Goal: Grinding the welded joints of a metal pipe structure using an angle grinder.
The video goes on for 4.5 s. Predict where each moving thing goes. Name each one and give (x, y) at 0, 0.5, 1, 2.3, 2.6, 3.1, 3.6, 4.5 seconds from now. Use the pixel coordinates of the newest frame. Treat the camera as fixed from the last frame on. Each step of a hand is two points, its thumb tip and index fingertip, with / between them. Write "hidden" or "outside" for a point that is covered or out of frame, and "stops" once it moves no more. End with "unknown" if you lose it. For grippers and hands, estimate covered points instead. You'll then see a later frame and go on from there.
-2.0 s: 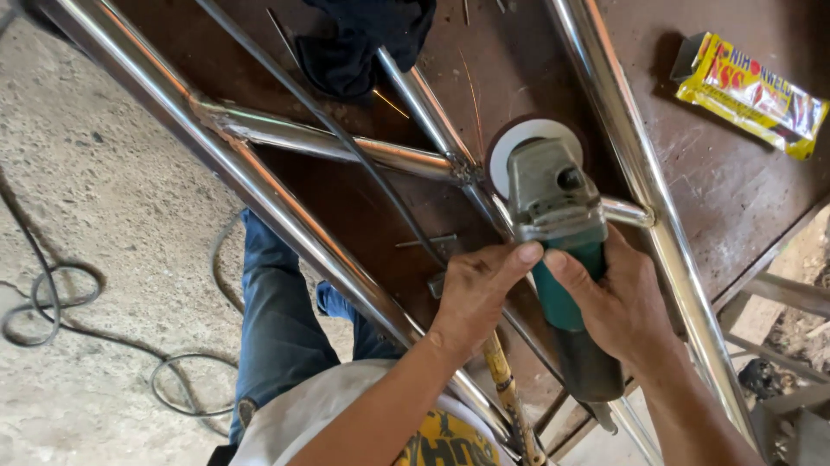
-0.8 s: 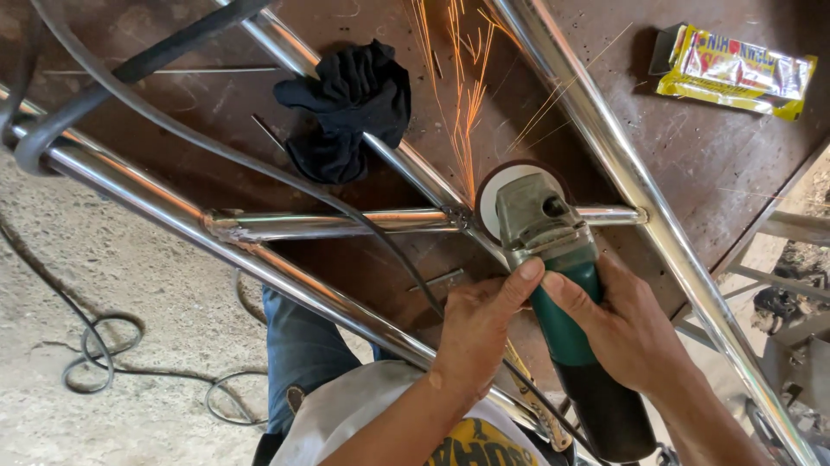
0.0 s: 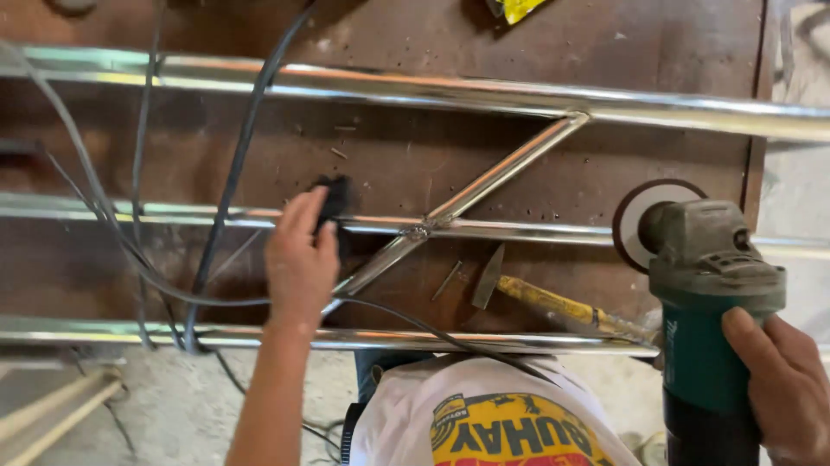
teal angle grinder: (707, 317) (676, 367) (679, 377) (668, 401) (668, 397) (584, 359) (553, 338) (526, 346)
black cloth glove: (329, 210) (481, 177) (497, 180) (495, 182) (462, 202) (390, 221) stops
left hand: (326, 229)/(322, 189) (469, 220)/(480, 191) (475, 210)/(485, 181) (503, 204)/(515, 180) (447, 219)/(457, 197) (516, 334)/(502, 329) (529, 346)/(525, 347) (511, 335)/(517, 354)
right hand: (736, 316)/(715, 318) (713, 374)/(661, 361) (714, 391)/(682, 386) (704, 406)/(654, 394) (698, 399)/(652, 392) (601, 339)/(574, 341) (554, 343)/(549, 358) (525, 358)/(519, 357)

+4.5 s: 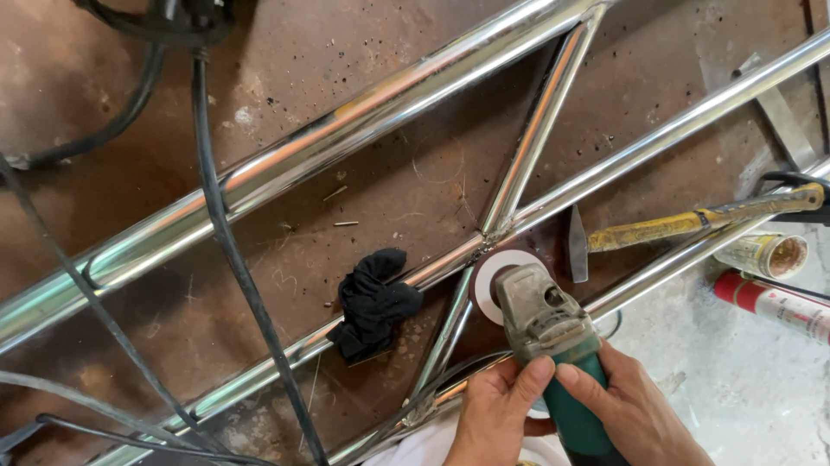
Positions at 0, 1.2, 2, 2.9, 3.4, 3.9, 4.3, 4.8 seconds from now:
teal angle grinder: (562, 356) (693, 226) (586, 252) (604, 209) (579, 247) (582, 258) stops
black cloth glove: (373, 304) (400, 376) (401, 385) (584, 392) stops
left hand: (542, 361)/(554, 365) (425, 390)/(412, 380) (533, 333)/(510, 343) (663, 312)/(621, 264) (567, 277)/(562, 233) (568, 287)/(563, 234) stops
right hand: (564, 371)/(557, 360) (694, 228)/(666, 198) (563, 284)/(565, 234) (605, 230)/(569, 185) (557, 289)/(579, 237) (556, 309)/(579, 253) (558, 313)/(576, 251) (562, 305)/(576, 246)

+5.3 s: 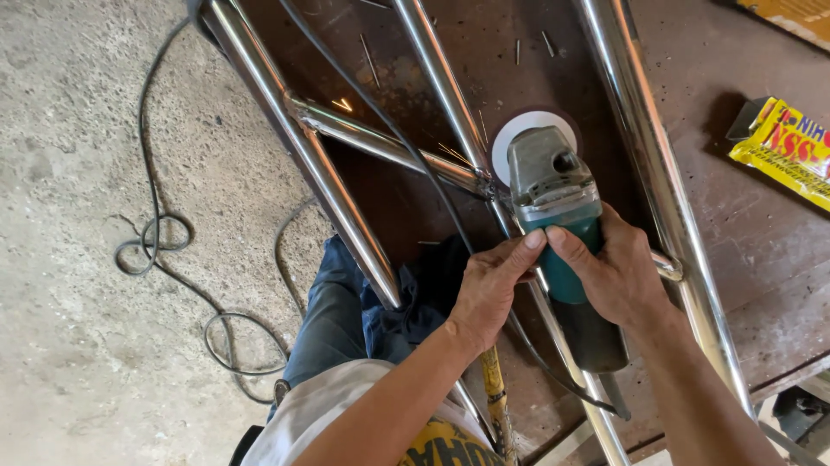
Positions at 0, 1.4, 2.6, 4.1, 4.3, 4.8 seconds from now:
teal angle grinder: (565, 239) (567, 231) (579, 234) (577, 227) (577, 227) (586, 242)
left hand: (544, 237)/(549, 241) (523, 235)/(551, 242) (529, 242)/(559, 246) (526, 238)/(564, 245) (523, 236)/(565, 244) (530, 249)/(564, 251)
right hand: (544, 230)/(566, 241) (553, 235)/(574, 212) (563, 239)/(588, 214) (564, 237)/(587, 209) (564, 236)/(585, 211) (578, 247)/(594, 225)

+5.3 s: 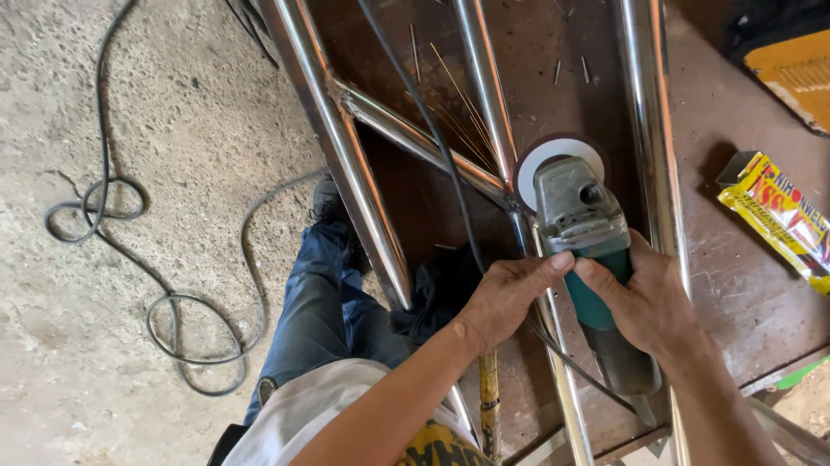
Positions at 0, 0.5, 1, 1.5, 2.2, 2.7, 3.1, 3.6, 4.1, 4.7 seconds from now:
teal angle grinder: (594, 261) (589, 265) (583, 280) (583, 279) (582, 286) (571, 320) (571, 320) (591, 290) (599, 257) (590, 233)
left hand: (563, 262)/(574, 274) (563, 264)/(565, 278) (553, 274)/(546, 305) (556, 272)/(535, 314) (554, 280)/(559, 301) (548, 301)/(556, 318) (549, 303)/(558, 324) (567, 273)/(566, 304) (571, 246)/(580, 278) (548, 230)/(572, 249)
right hand: (581, 267)/(590, 250) (578, 271)/(585, 251) (571, 283)/(576, 268) (573, 284)/(575, 268) (572, 291)/(583, 262) (556, 327)/(574, 311) (559, 326)/(574, 313) (582, 296)/(592, 278) (588, 266)/(603, 251) (574, 250)/(613, 239)

